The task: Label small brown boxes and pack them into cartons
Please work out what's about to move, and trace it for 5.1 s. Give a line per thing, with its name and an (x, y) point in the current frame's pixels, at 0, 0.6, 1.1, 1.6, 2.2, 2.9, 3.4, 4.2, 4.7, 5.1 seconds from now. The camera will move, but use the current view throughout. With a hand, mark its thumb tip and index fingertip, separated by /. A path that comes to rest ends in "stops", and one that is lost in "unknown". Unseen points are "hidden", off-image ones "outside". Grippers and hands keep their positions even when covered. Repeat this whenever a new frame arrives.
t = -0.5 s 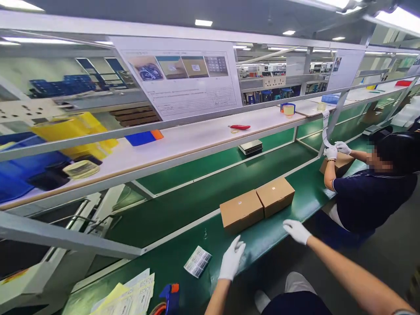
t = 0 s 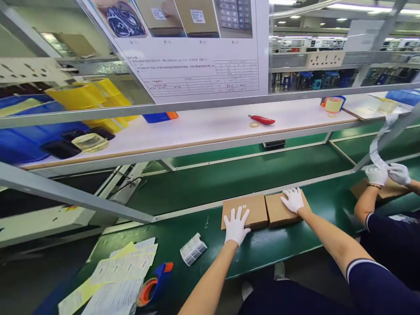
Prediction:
small brown box: (245, 213) (237, 207) stops
small brown box: (286, 208) (294, 226) (250, 235) (240, 240) (236, 241) (223, 234) stops
silver label sheet: (193, 249) (193, 249) (193, 249) (193, 249) (200, 256) (179, 260) (187, 253) (204, 246) stops
left hand: (248, 229)/(248, 209) (269, 229)/(264, 222) (229, 226)/(221, 221) unknown
right hand: (283, 196)/(283, 192) (302, 209)/(303, 202) (257, 217)/(265, 207) (241, 213)/(252, 209) (241, 212)/(252, 209) (155, 247)/(158, 241) (168, 236)/(165, 238) (231, 201)/(229, 204) (230, 202)/(233, 204) (193, 231)/(201, 222)

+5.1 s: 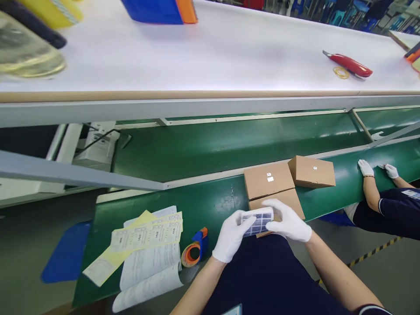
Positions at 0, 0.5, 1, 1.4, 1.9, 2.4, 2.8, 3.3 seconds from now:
silver label sheet: (258, 221) (257, 236) (257, 248) (254, 247) (250, 243) (225, 222) (223, 219) (222, 213)
left hand: (254, 218)/(252, 219) (253, 249)/(253, 238) (251, 258)/(252, 255) (250, 255)/(249, 253) (248, 243)/(245, 242) (226, 218)/(222, 213) (222, 214)/(216, 210) (221, 208)/(212, 202)
right hand: (268, 216)/(266, 203) (263, 242)/(262, 240) (262, 249)/(263, 248) (262, 247)/(264, 241) (271, 239)/(265, 239) (285, 211)/(285, 215) (283, 210)/(281, 215) (280, 210)/(280, 212)

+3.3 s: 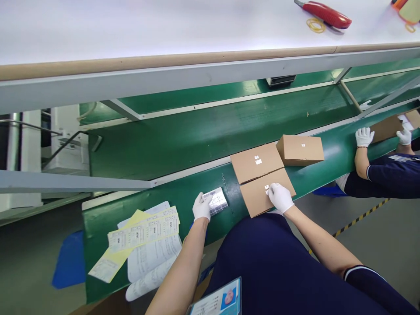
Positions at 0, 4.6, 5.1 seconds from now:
left hand: (212, 196)/(203, 192) outside outside

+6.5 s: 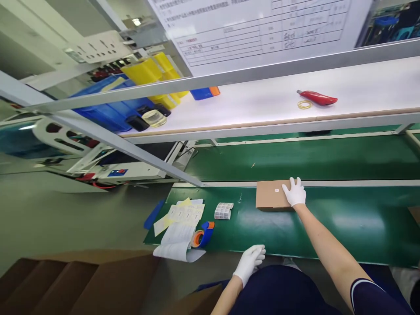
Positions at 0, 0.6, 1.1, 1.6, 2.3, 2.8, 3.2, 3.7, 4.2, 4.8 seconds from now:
silver label sheet: (224, 211) (223, 212) (230, 220) (228, 224) (237, 225) (232, 226) (224, 224) (221, 232) (216, 237) (210, 239)
left hand: (263, 247)/(264, 248) (215, 202)/(219, 201) (221, 214)/(225, 207) (211, 215)/(217, 213) (222, 222)/(227, 216) (221, 221)/(226, 217) (216, 220)/(222, 217) (217, 227)/(222, 226) (213, 231)/(220, 229) (212, 233)/(221, 227)
right hand: (285, 185)/(292, 178) (281, 187)/(289, 182) (252, 221)/(262, 214) (217, 214)/(219, 209) (229, 214)/(231, 210) (229, 216)/(226, 214) (218, 220)/(211, 210) (217, 222)/(211, 206) (215, 227)/(209, 212) (210, 225)/(208, 211)

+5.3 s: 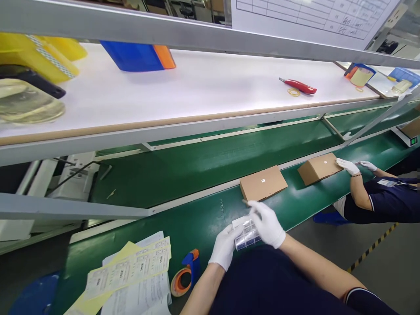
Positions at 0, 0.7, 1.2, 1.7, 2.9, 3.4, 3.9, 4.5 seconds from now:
small brown box: (320, 168) (320, 168) (320, 168) (306, 163) (277, 214) (276, 210) stops
silver label sheet: (245, 233) (227, 223) (220, 219) (217, 214) (215, 221) stops
left hand: (244, 226)/(243, 222) (224, 224)/(222, 221) (216, 220)/(214, 218) (217, 213)/(202, 215) (260, 206)/(245, 205) (261, 209)/(251, 203) (262, 221)/(255, 212) (262, 221)/(256, 211)
right hand: (255, 212)/(249, 203) (268, 178)/(264, 172) (268, 178)/(263, 172) (288, 162)/(290, 151) (292, 202)/(299, 191) (292, 198)/(290, 196) (282, 206)/(282, 210) (282, 205)/(281, 210)

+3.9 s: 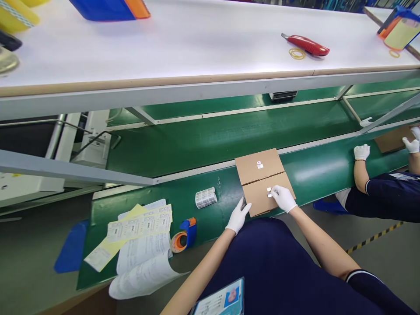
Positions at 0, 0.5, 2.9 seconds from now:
small brown box: (259, 165) (259, 165) outside
small brown box: (268, 194) (267, 194) outside
small sticker label: (260, 166) (260, 166) outside
left hand: (251, 203)/(246, 194) (250, 203)/(247, 193) outside
right hand: (273, 192)/(272, 196) (273, 191)/(271, 195) outside

